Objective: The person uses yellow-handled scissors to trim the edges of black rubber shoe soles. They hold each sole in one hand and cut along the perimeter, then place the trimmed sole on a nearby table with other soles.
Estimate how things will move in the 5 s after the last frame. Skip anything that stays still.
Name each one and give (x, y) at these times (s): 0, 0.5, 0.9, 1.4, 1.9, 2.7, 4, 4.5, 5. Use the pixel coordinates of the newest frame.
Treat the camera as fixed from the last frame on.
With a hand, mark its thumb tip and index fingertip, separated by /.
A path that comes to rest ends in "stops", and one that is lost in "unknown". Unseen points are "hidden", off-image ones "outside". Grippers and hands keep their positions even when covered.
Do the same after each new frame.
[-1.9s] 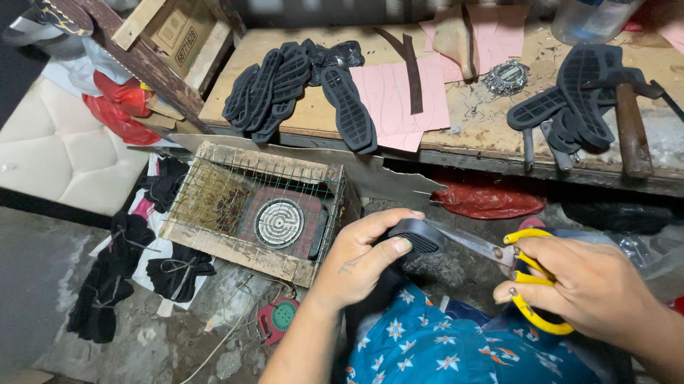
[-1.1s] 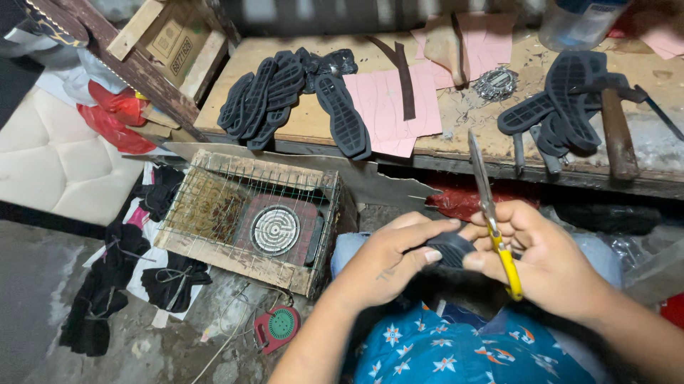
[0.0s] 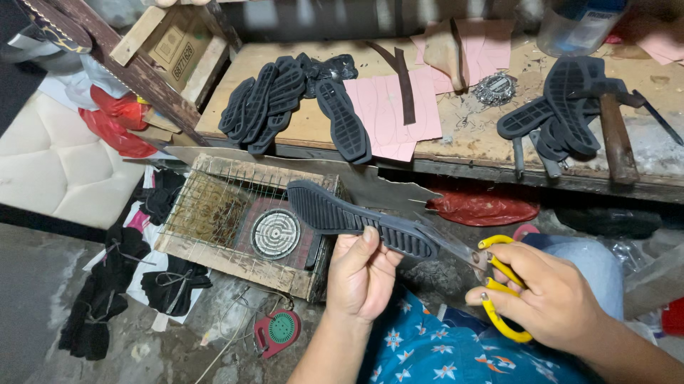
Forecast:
yellow-handled scissors: (481, 263) (479, 265) (475, 269) (494, 260) (501, 266) (503, 267) (477, 275) (464, 281) (463, 270)
black rubber shoe sole: (361, 221) (356, 221) (366, 226) (341, 219) (345, 217) (363, 225) (380, 252) (397, 262) (406, 267)
left hand: (369, 229)/(379, 209) (361, 226)/(365, 208) (363, 229)/(374, 214) (367, 233)/(377, 224) (372, 235)/(379, 224) (378, 237)/(375, 208) (377, 245)/(381, 227) (388, 256)/(394, 234) (408, 264)/(416, 246)
right hand: (472, 299)/(488, 252) (474, 303)/(487, 254) (471, 302)/(479, 260) (498, 308)/(504, 253) (509, 312)/(506, 258) (501, 306)/(505, 257) (474, 305)/(474, 263) (467, 321)/(468, 273) (466, 312)/(468, 259)

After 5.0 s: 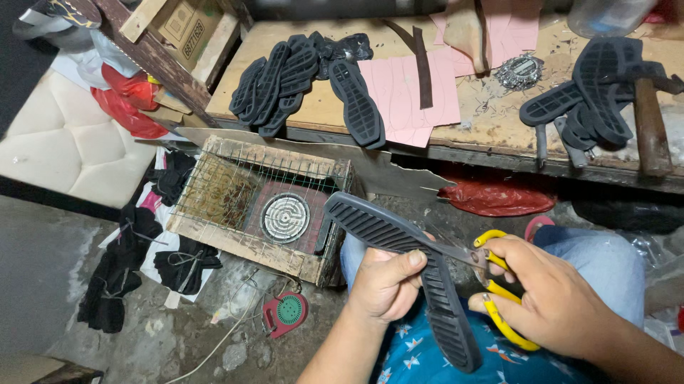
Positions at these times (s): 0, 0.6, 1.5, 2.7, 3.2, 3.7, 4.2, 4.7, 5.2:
yellow-handled scissors: (478, 261) (481, 268) (481, 270) (480, 265) (482, 267) (483, 263) (511, 251) (517, 254) (520, 258)
black rubber shoe sole: (419, 256) (422, 260) (419, 258) (431, 261) (431, 260) (439, 266) (424, 242) (426, 251) (425, 256)
left hand: (421, 254)/(430, 235) (427, 259)/(431, 242) (401, 248)/(413, 219) (423, 254)/(435, 230) (423, 258)/(435, 232) (434, 266)/(446, 244) (425, 251)/(431, 234) (425, 261)/(431, 251) (426, 262)/(431, 252)
right hand: (478, 304)/(483, 250) (483, 316)/(490, 266) (486, 317)/(489, 279) (481, 306)/(490, 256) (484, 317)/(490, 281) (483, 304)/(491, 254) (502, 288)/(508, 237) (526, 302)/(528, 242) (530, 308)/(532, 255)

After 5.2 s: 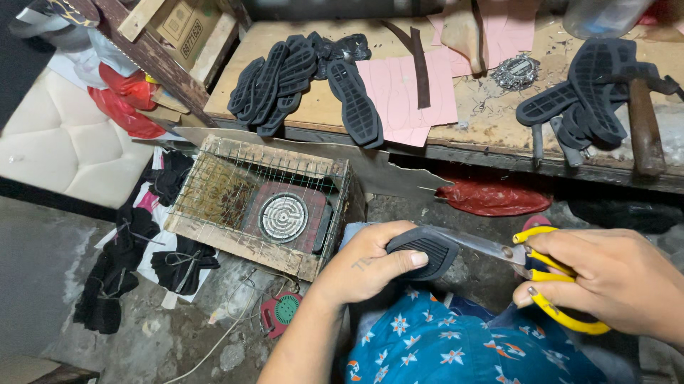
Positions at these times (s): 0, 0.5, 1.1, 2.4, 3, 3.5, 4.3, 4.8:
yellow-handled scissors: (516, 256) (508, 228) (503, 244) (508, 266) (504, 266) (502, 268) (493, 269) (507, 259)
black rubber shoe sole: (422, 254) (458, 252) (393, 220) (368, 214) (375, 218) (376, 220) (378, 226) (346, 209)
left hand: (423, 259)/(429, 250) (454, 262)/(431, 223) (399, 230)/(405, 206) (377, 226)/(379, 205) (387, 230)/(390, 210) (392, 236)/(394, 213) (393, 243)/(395, 219) (353, 214)/(349, 196)
right hand: (527, 305)/(528, 253) (483, 253)/(489, 222) (491, 278)/(490, 238) (521, 322)/(513, 291) (514, 310)/(513, 266) (500, 306)/(508, 261) (499, 313)/(503, 272) (508, 302)/(509, 252)

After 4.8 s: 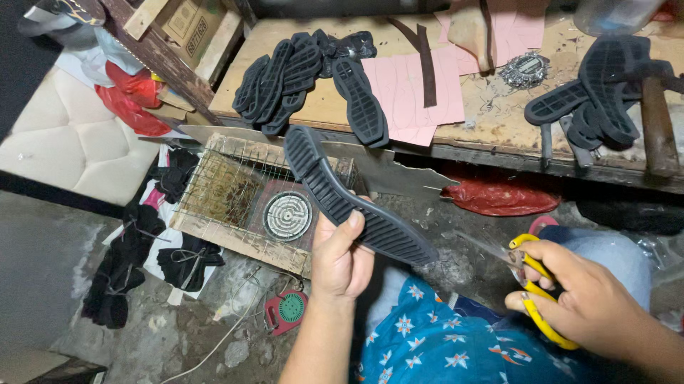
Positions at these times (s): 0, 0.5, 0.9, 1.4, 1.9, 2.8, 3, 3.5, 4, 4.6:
yellow-handled scissors: (514, 261) (491, 264) (507, 261) (489, 273) (492, 272) (472, 250) (468, 250) (473, 192) (545, 228) (553, 231)
black rubber shoe sole: (351, 209) (382, 220) (382, 221) (380, 259) (363, 264) (329, 181) (326, 171) (375, 187) (322, 128) (356, 91)
left hand: (357, 215)/(354, 196) (397, 233)/(400, 217) (380, 218)/(378, 199) (330, 210)/(376, 183) (351, 210)/(385, 170) (259, 148)/(278, 97) (257, 142)/(277, 95) (316, 157)/(332, 121) (296, 137)/(301, 124) (359, 96)/(359, 95)
right hand: (514, 304)/(515, 254) (498, 306)/(505, 260) (505, 298)/(512, 250) (481, 304)/(488, 264) (487, 299)/(489, 276) (479, 269)/(462, 265) (474, 269)/(459, 264) (448, 215)/(448, 200) (529, 240)/(543, 211) (532, 239)/(550, 205)

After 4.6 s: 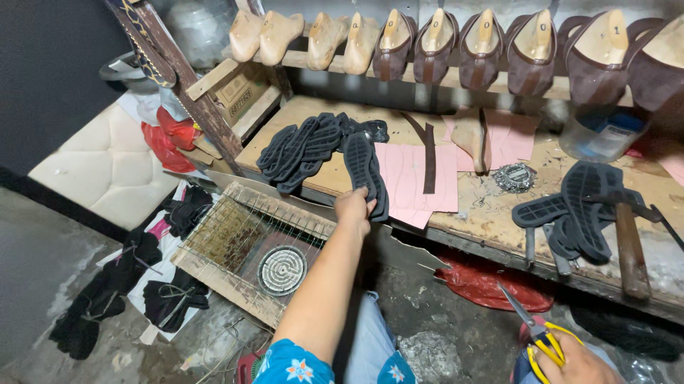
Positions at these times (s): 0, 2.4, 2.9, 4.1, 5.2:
yellow-handled scissors: (538, 333) (506, 304) (523, 328) (601, 371) (464, 304)
bunch of black rubber soles: (284, 150) (276, 146) (391, 146) (439, 196) (424, 196)
black rubber shoe sole: hidden hidden (381, 143) (423, 199) (390, 285)
left hand: (367, 174)/(367, 172) (303, 151)/(296, 148) (391, 167)/(382, 153) (449, 238)/(418, 208) (324, 230)/(345, 235)
right hand: (516, 337)/(536, 305) (493, 303)/(510, 292) (515, 341)/(532, 326) (588, 380)/(615, 368) (452, 320)/(446, 297)

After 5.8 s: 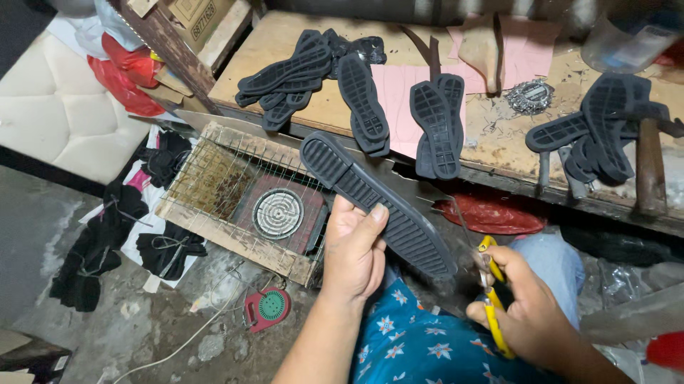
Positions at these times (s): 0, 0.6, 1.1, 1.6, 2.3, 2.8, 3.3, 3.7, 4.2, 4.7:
yellow-handled scissors: (484, 273) (474, 268) (471, 259) (470, 261) (470, 268) stops
black rubber shoe sole: (376, 205) (376, 200) (380, 190) (390, 199) (389, 200) (393, 206) (396, 214) (398, 230) (402, 236) (404, 236)
left hand: (383, 210)/(375, 184) (386, 210)/(379, 179) (394, 202)/(383, 162) (405, 211)/(398, 177) (402, 215)/(396, 176) (399, 216)/(401, 191) (401, 220)/(404, 195) (397, 222)/(404, 208) (401, 229)/(410, 208) (399, 227)/(406, 204)
right hand: (472, 310)/(484, 259) (472, 305)/(480, 261) (475, 295)/(482, 250) (467, 295)/(475, 252) (465, 303)/(477, 263) (469, 301)/(474, 256) (470, 299)/(472, 266) (463, 302)/(469, 257) (458, 307)/(464, 280) (460, 308)/(465, 286)

